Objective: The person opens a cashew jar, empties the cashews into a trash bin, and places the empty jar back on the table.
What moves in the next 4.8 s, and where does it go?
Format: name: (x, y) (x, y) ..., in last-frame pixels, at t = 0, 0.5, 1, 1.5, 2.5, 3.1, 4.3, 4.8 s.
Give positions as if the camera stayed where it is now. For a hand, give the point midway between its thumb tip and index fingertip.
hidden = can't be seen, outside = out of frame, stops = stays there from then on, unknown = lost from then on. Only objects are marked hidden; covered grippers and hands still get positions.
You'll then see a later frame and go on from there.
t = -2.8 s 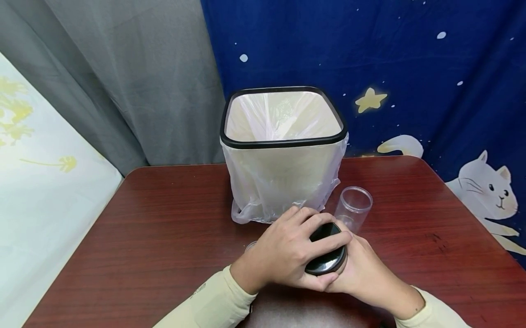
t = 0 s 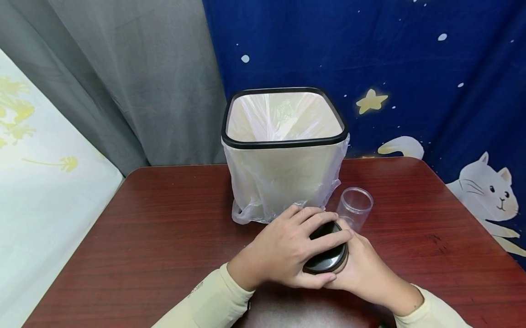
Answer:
left hand: (341, 255) (340, 261) (338, 258) (338, 256) (337, 255) (337, 245) (337, 256) (337, 250)

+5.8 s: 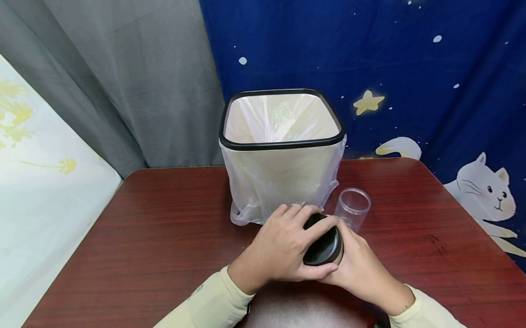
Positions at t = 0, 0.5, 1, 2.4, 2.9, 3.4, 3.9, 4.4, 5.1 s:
black jar lid: (321, 240) (321, 239) (316, 234) (270, 240) (249, 245) (238, 251) (232, 257) (227, 259) (223, 259)
left hand: (334, 242) (334, 242) (329, 236) (276, 245) (252, 250) (239, 254) (232, 261) (230, 260) (222, 261)

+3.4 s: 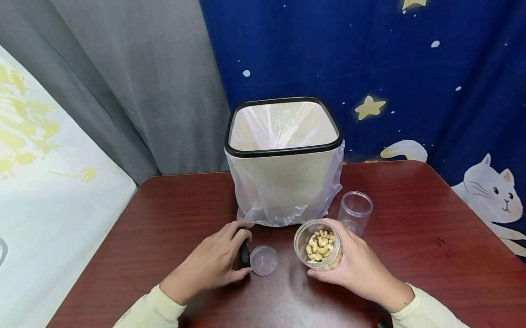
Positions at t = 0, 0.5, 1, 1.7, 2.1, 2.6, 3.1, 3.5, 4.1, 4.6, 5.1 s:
black jar lid: (243, 252) (238, 258) (233, 260) (230, 259) (233, 262) (237, 264) stops
left hand: (244, 255) (238, 262) (236, 260) (229, 261) (232, 267) (239, 268) (239, 269) (247, 263) (255, 241) (248, 200) (240, 166)

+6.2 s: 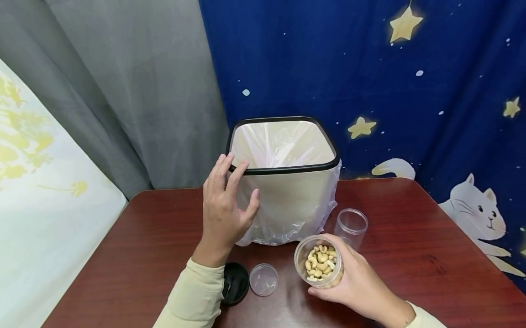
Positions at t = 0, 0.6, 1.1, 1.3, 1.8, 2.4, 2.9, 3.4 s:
clear plastic cashew jar: (320, 261) (335, 251) (342, 235) (341, 228) (345, 200) (346, 162) (335, 132) (321, 118)
cashews: (321, 262) (335, 252) (343, 235) (342, 230) (345, 203) (348, 165) (337, 137) (323, 123)
right hand: (309, 264) (322, 254) (329, 238) (329, 232) (331, 204) (334, 165) (323, 133) (312, 119)

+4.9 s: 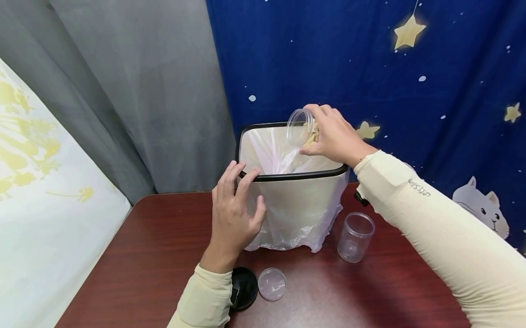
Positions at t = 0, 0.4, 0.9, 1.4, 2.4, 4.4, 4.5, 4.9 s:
cashews: (311, 136) (306, 141) (307, 141) (308, 142) (307, 143) (303, 145) stops

